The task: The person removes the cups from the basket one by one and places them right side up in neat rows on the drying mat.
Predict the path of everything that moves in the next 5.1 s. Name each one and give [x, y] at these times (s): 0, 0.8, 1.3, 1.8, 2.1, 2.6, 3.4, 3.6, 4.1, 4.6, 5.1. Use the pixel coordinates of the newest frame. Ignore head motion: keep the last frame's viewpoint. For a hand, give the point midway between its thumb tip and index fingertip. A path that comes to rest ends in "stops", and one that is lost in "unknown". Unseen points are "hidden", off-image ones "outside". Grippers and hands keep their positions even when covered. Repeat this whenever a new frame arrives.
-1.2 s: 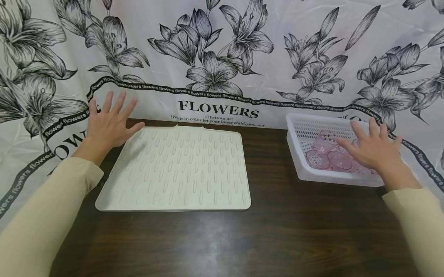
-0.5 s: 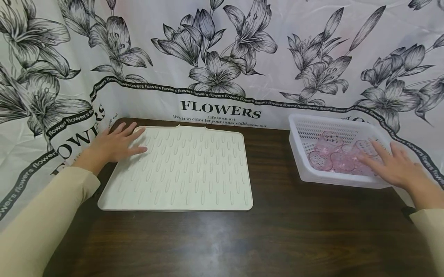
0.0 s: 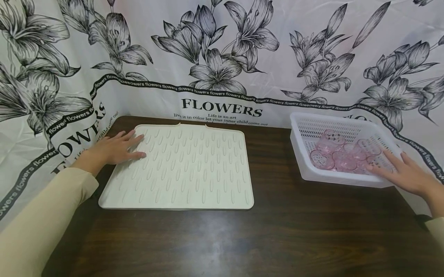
white plastic basket: [345, 150] [346, 150] [345, 150] [344, 150] [339, 149] [329, 147] [315, 145] [311, 145] [305, 144] stops
left hand: [137, 145] [137, 152] [140, 154] stops
right hand: [379, 157] [388, 165] unknown

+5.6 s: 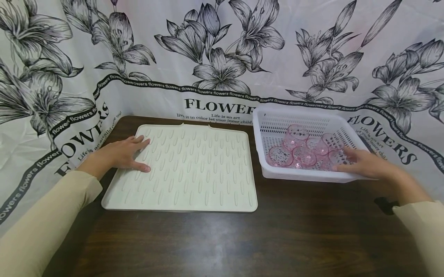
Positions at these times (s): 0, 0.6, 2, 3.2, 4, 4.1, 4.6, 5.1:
clear pink cup: [338, 160] [338, 160] [329, 131] [248, 146] [229, 171] stops
right hand: [335, 156] [335, 158] [329, 126] [244, 144] [222, 169] [220, 169] [219, 169] [252, 144]

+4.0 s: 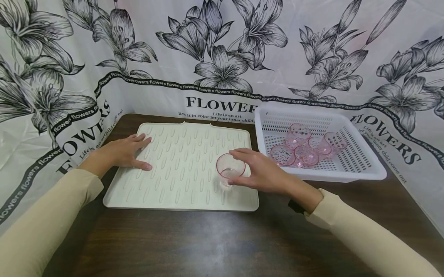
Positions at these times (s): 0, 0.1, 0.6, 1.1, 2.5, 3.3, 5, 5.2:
right hand: [223, 168] [222, 168] [221, 168] [254, 143] [330, 123] [335, 132] [331, 142] [332, 140]

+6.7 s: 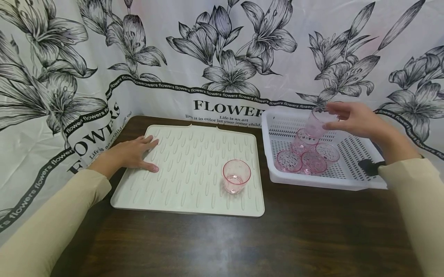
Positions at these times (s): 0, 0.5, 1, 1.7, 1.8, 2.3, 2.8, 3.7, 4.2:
clear pink cup: [320, 123] [293, 118] [261, 125] [239, 140] [239, 140] [238, 144] stops
right hand: [321, 115] [292, 111] [258, 118] [232, 134] [232, 135] [230, 141] [227, 142] [233, 140] [270, 123]

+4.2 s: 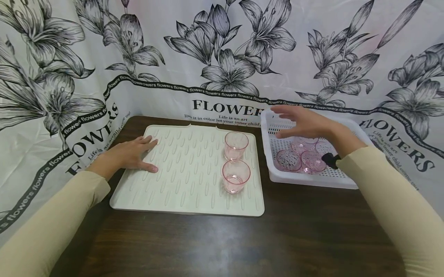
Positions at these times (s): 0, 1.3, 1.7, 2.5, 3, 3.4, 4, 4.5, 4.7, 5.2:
clear pink cup: [325, 152] [325, 152] [325, 152] [326, 153] [330, 145] [328, 136] [304, 128] [272, 121] [255, 121] [223, 135]
right hand: [269, 122] [322, 150] [321, 152] [325, 149] [331, 140] [328, 129] [303, 120] [272, 115] [254, 116] [219, 129]

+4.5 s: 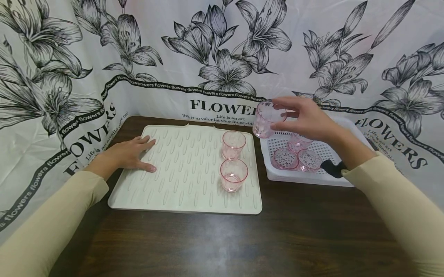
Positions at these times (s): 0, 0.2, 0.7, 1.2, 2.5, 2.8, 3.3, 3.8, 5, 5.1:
clear pink cup: [268, 119] [251, 120] [220, 134] [201, 153] [195, 172] [193, 172] [191, 173] stops
right hand: [268, 114] [251, 115] [216, 128] [195, 149] [187, 169] unknown

